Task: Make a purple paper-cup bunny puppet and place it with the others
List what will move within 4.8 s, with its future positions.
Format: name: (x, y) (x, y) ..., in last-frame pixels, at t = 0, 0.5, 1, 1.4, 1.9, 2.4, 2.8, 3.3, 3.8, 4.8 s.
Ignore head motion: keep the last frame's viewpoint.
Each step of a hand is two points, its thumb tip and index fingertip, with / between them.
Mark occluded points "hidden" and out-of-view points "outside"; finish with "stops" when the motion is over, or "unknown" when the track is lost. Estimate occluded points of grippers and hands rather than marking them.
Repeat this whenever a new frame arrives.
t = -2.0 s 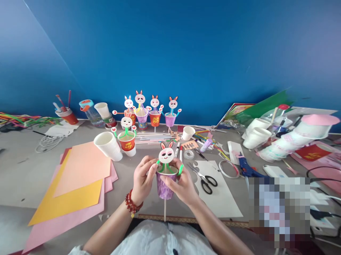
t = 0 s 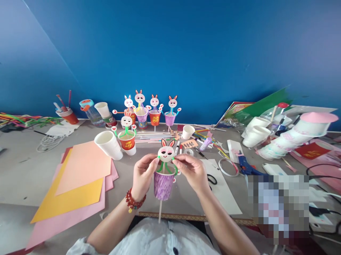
purple paper-cup bunny puppet with green arms: (164, 182) (165, 181) (167, 179) (167, 177) (164, 171) (160, 168) (157, 169) stops
left hand: (158, 159)/(159, 158) (160, 159)/(161, 159) (161, 158)/(162, 157) (161, 157)/(162, 156) (159, 153)/(160, 150) (154, 151)/(155, 150) (153, 151)/(154, 151) (153, 152)/(153, 151) (150, 153)/(151, 151) (147, 152)/(148, 151)
right hand: (174, 161)/(173, 162) (175, 160)/(174, 163) (176, 159)/(175, 162) (175, 157)/(174, 160) (173, 153)/(171, 155) (175, 157)/(173, 157) (180, 168)/(178, 167) (176, 165)/(175, 166) (177, 162)/(176, 163) (164, 169)/(166, 157)

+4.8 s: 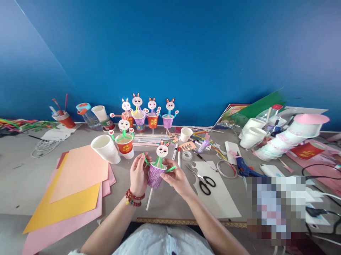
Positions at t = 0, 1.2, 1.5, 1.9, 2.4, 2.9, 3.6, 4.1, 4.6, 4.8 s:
purple paper-cup bunny puppet with green arms: (156, 174) (158, 164) (150, 157) (151, 158) (153, 157) (154, 159) (154, 159) (154, 159) (154, 159) (169, 157)
thin roll of white tape: (226, 169) (226, 169) (226, 169) (226, 168) (211, 165) (178, 176) (175, 167) (180, 170) stops
left hand: (145, 156)/(146, 154) (162, 173)/(165, 167) (152, 169)/(156, 164) (154, 171)/(158, 165) (159, 172)/(164, 167) (171, 175)/(174, 162) (174, 180)/(178, 180) (178, 183)/(181, 183) stops
right hand: (162, 173)/(164, 161) (182, 175)/(180, 171) (209, 166)/(207, 165) (220, 168)/(222, 169) (213, 177)/(211, 176) (186, 187)/(183, 188) (183, 181)/(181, 179) (183, 179)/(184, 182) (257, 175)/(255, 170) (254, 175)/(251, 167)

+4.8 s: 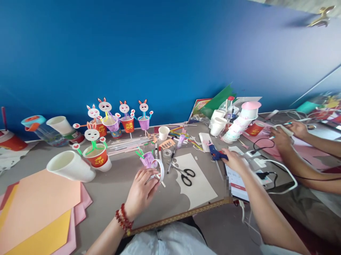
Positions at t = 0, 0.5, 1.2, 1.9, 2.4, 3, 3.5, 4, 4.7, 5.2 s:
thin roll of white tape: (158, 171) (157, 169) (158, 170) (157, 169) (157, 169) (156, 169) (156, 170) (157, 170) (156, 170) (144, 176)
blue hot glue gun: (216, 154) (221, 146) (223, 142) (224, 141) (218, 141) (220, 139) (215, 148) (213, 147) (210, 145) (205, 146)
left hand: (157, 183)/(160, 183) (157, 182)/(160, 182) (158, 183)/(160, 183) (158, 181)/(161, 182) (158, 181)/(160, 182) (157, 181)/(159, 182) (157, 181)/(159, 182) (157, 180)/(158, 182) (157, 181)/(158, 183) (147, 175)/(148, 179)
right hand: (223, 157)/(220, 152) (221, 151)/(220, 145) (222, 145)/(221, 148) (223, 151)/(219, 146) (217, 148)/(216, 140) (219, 146)/(216, 144) (219, 152)/(217, 146) unknown

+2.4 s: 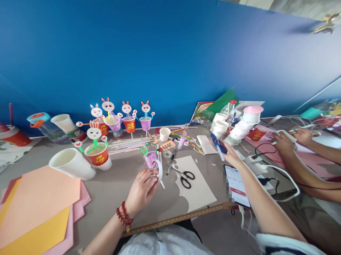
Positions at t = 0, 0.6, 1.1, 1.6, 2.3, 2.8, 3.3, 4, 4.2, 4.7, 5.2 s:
thin roll of white tape: (157, 170) (156, 169) (156, 170) (158, 170) (154, 171) (138, 177) (132, 177) (130, 186) (128, 184) (129, 186) (123, 172)
blue hot glue gun: (219, 145) (221, 142) (216, 151) (214, 150) (211, 148) (208, 148) stops
left hand: (157, 182)/(160, 183) (157, 181)/(158, 183) (157, 182)/(159, 183) (156, 181)/(158, 183) (156, 181)/(157, 184) (147, 175)/(148, 179) (145, 182)/(147, 186) (133, 185)/(133, 195) (131, 181)/(134, 188) (135, 182)/(139, 184) (138, 182)/(140, 181)

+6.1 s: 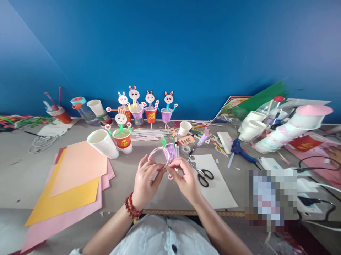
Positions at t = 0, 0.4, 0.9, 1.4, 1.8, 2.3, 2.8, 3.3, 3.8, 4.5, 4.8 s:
thin roll of white tape: (159, 159) (159, 161) (161, 164) (152, 171) (155, 170) (155, 170) (155, 170) (155, 170) (155, 171) (155, 173) (157, 169)
small round paper paw with red heart: (170, 176) (170, 176) (170, 176) (170, 176) (172, 177) (171, 178) (170, 181) (170, 180) (169, 189) hidden hidden
left hand: (163, 169)/(166, 168) (161, 170)/(165, 172) (157, 168)/(159, 172) (162, 178)/(164, 171) (168, 175)/(171, 174) (164, 179)/(168, 183) (166, 181)/(167, 187) (163, 180)/(166, 180) (156, 182)/(157, 176) (159, 180)/(160, 177) (157, 179)/(163, 176)
right hand: (169, 168)/(170, 169) (168, 170)/(169, 172) (173, 172)/(173, 174) (183, 174)/(184, 177) (187, 173)/(188, 176) (176, 175)/(178, 179) (171, 178)/(174, 180) (169, 180)/(175, 181) (170, 187)/(169, 187) (165, 179)/(162, 171) (165, 176)/(164, 175)

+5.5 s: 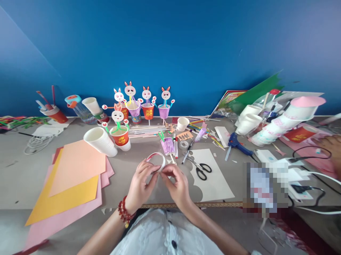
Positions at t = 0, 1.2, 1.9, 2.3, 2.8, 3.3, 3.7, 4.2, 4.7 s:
thin roll of white tape: (156, 162) (164, 171) (163, 173) (157, 160) (157, 159) (157, 158) (156, 159) (146, 156) (151, 161)
left hand: (157, 173)/(162, 169) (152, 172)/(157, 176) (161, 174)/(164, 175) (159, 172)/(166, 168) (159, 170)/(167, 167) (160, 170)/(166, 168) (159, 169)/(164, 168) (148, 162)/(151, 161) (152, 168)/(154, 164)
right hand: (163, 172)/(163, 173) (169, 172)/(168, 169) (172, 173)/(167, 166) (169, 170)/(167, 166) (168, 169)/(168, 170) (168, 171)/(169, 167) (168, 169)/(167, 172) (187, 162)/(187, 162) (179, 166)/(174, 154)

